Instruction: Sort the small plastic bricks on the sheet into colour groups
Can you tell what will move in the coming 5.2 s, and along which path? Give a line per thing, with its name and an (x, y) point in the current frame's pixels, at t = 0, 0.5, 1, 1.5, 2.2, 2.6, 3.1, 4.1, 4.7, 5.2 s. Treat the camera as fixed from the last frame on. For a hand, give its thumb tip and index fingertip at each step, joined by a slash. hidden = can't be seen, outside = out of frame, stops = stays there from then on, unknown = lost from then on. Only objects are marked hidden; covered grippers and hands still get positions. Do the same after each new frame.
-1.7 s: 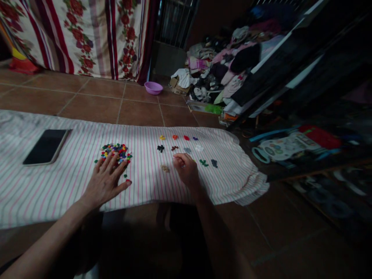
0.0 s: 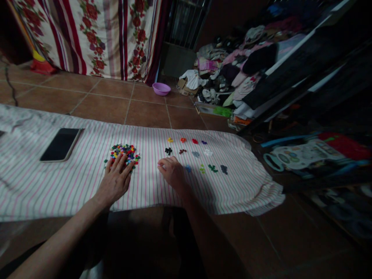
small pink brick: (159, 164) (160, 168) (162, 172) stops
left hand: (128, 175)/(135, 162) (128, 174)/(134, 162) (129, 174)/(134, 162) (129, 175)/(135, 162) (125, 171)/(129, 157) (122, 170)/(125, 157) (122, 169)/(125, 157) (115, 167)/(121, 157) (111, 166)/(115, 165) (106, 170)/(113, 168)
right hand: (160, 165)/(159, 167) (162, 172)/(160, 173) (162, 175)/(163, 175) (142, 184)/(143, 186) (131, 177)/(129, 174) (139, 168)/(135, 164) (135, 167)/(132, 167) (136, 166)/(131, 164) (127, 168)/(123, 165) (115, 168)/(113, 169)

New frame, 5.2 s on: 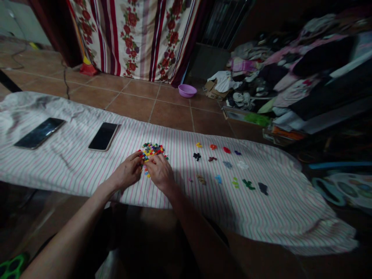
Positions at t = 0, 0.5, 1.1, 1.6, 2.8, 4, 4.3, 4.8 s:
right hand: (146, 165)/(144, 166) (145, 165)/(145, 167) (146, 165)/(145, 167) (143, 168)/(144, 168) (143, 166)/(143, 167) (184, 179)/(181, 179) (184, 181)/(181, 181) (183, 182)/(180, 182)

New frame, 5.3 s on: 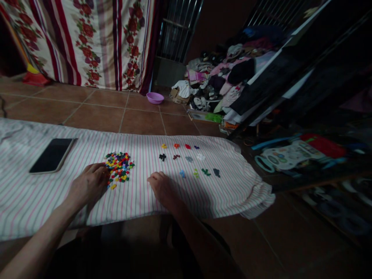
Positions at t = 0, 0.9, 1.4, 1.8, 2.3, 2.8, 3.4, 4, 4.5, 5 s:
small pink brick: (148, 180) (148, 180) (203, 148) (206, 146) (204, 146) (205, 147) (202, 147) (198, 147) stops
left hand: (107, 175)/(108, 173) (124, 168)/(125, 165) (115, 171)/(116, 172) (114, 165)/(116, 161) (115, 164)/(116, 159) (114, 165)/(118, 159) (110, 166)/(113, 161) (95, 175)/(100, 168) (94, 180)/(101, 173) unknown
right hand: (150, 184)/(149, 186) (150, 185)/(147, 186) (202, 150)/(198, 148) (207, 148)/(204, 147) (206, 149)/(202, 147) (207, 148)/(203, 147) (205, 139)/(202, 136) (134, 179)/(127, 175) (127, 177)/(122, 173) (130, 167)/(126, 166)

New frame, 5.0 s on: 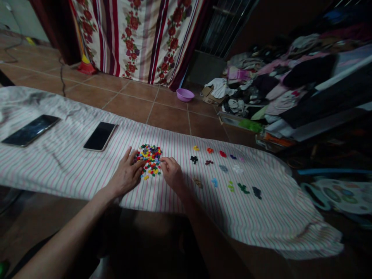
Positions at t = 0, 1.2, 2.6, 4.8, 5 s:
small pink brick: hidden (154, 158) (157, 153) (246, 161) (245, 161)
right hand: (163, 163)/(158, 161) (155, 159)/(154, 158) (158, 156)/(157, 156) (246, 164)/(244, 163) (245, 165)/(242, 163)

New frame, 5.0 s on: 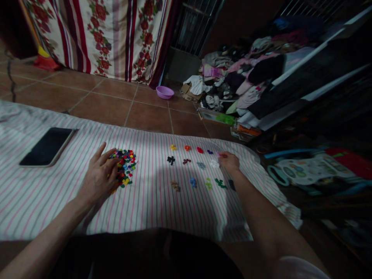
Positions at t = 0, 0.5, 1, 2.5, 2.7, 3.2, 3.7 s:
small orange-red brick: hidden hidden hidden hidden hidden (121, 176) (129, 171)
left hand: (116, 165)/(121, 162) (111, 166)/(116, 163) (102, 171)/(111, 162) (106, 175)/(114, 171) (106, 175)/(115, 171) (111, 172)/(118, 172) (113, 171)/(118, 171)
right hand: (221, 158)/(219, 156) (225, 156)/(223, 154) (163, 167)/(161, 161) (124, 176)/(120, 177) (125, 176)/(119, 177) (124, 177)/(119, 177) (132, 174)/(126, 171)

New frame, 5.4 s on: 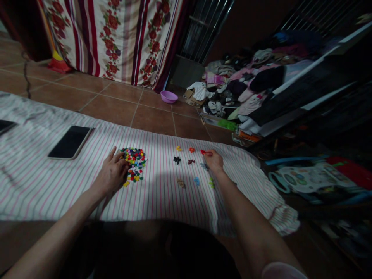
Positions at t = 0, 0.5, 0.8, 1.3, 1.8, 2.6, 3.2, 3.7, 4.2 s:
small orange-red brick: (205, 153) (194, 151) hidden hidden hidden hidden hidden hidden hidden
small red brick: hidden hidden hidden hidden (141, 170) (145, 166) (161, 163) (196, 154) (206, 153)
right hand: (206, 155)/(204, 153) (197, 153)/(194, 151) unknown

